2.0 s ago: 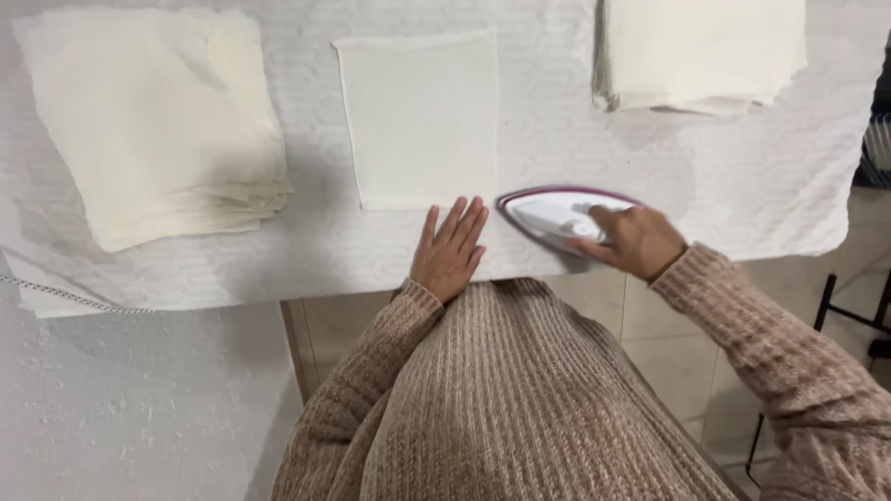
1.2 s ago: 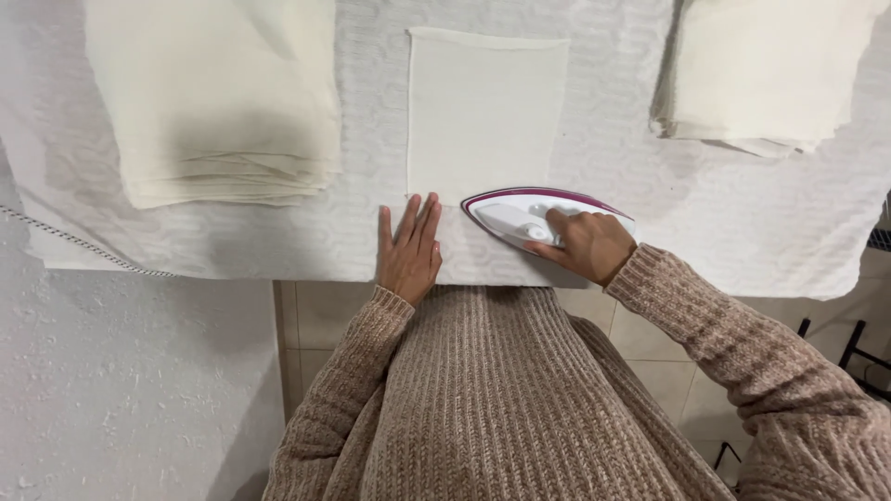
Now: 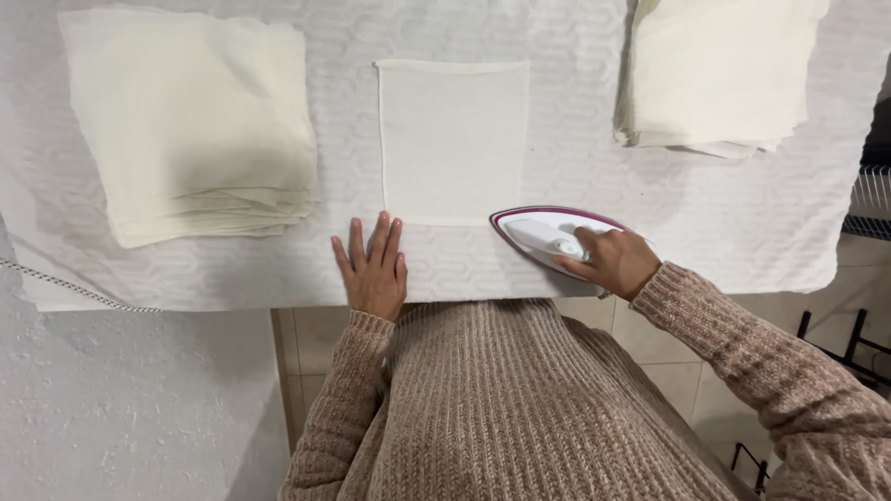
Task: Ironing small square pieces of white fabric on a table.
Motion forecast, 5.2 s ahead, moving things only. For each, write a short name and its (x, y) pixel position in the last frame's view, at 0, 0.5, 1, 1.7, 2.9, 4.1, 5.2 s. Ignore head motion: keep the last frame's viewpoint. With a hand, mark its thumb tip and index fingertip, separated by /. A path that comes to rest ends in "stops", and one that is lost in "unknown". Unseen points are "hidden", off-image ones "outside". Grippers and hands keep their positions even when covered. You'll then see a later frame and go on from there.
white and purple iron: (564, 242) (487, 230) (549, 234) (748, 240) stops
white fabric square: (454, 143) (454, 143) (454, 143) (473, 156) outside hidden outside
white fabric square: (195, 114) (195, 114) (195, 114) (195, 114) (195, 114) (195, 114) (300, 114)
left hand: (399, 251)/(398, 219) (401, 252)/(370, 225) (395, 214)/(362, 183) (495, 100)/(494, 77) outside (403, 203)/(385, 230) (360, 163)/(356, 141)
right hand: (556, 258)/(581, 248) (471, 256)/(495, 235) (538, 251)/(560, 234) (603, 172)/(639, 132) (751, 141)/(742, 138) (415, 115)/(419, 109) (381, 154)/(378, 143)

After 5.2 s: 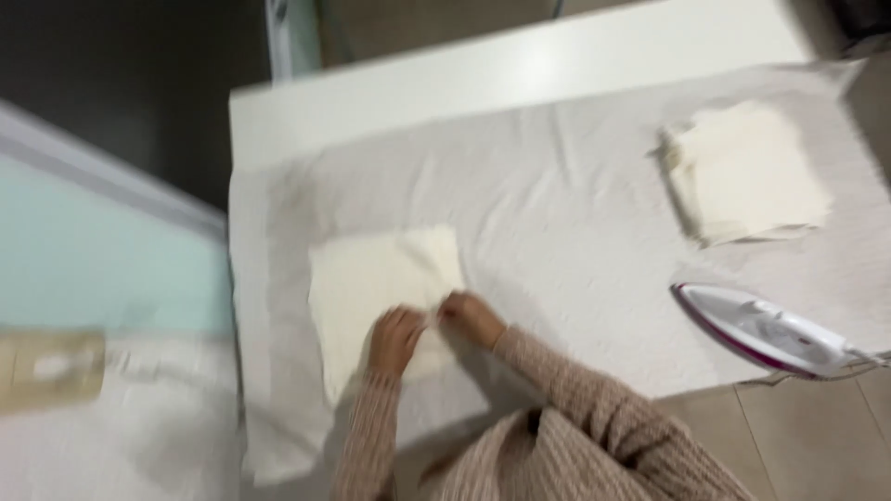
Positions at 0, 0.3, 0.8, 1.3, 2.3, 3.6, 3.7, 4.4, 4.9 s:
white and purple iron: (763, 331) (763, 331) (763, 331) (763, 331) (763, 331) (704, 347) (655, 346) (527, 254) (539, 265)
white fabric square: (386, 299) (433, 313) (584, 265) (582, 277) (562, 283) (551, 286) stops
left hand: (428, 327)/(424, 311) (399, 291)/(404, 280) (555, 173)/(563, 170) (518, 225)/(526, 221) (504, 240)/(501, 221) (547, 238)/(540, 226) (538, 245)/(529, 231) (472, 235)/(457, 219) (470, 233)/(458, 213)
right hand: (441, 318)/(439, 310) (491, 304)/(491, 301) (678, 299)/(686, 294) (580, 366)/(576, 361) (530, 354)/(534, 355) (704, 372)/(714, 362) (655, 362)/(667, 357) (514, 257)/(532, 270) (521, 261)/(542, 273)

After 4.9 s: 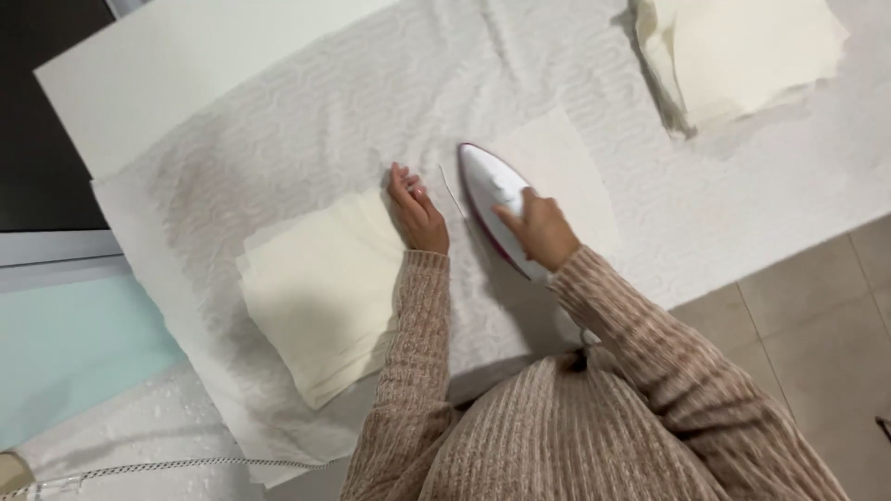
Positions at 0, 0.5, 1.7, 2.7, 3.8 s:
white and purple iron: (504, 207) (516, 176) (497, 253) (731, 220) outside
left hand: (415, 184)/(394, 162) (473, 195)/(456, 162) (421, 224)/(390, 199) (528, 243)/(506, 213) (658, 410)/(595, 306)
right hand: (483, 207)/(511, 208) (503, 172)/(536, 178) (490, 263)/(515, 259) (724, 243)/(735, 217) (639, 319)/(635, 255)

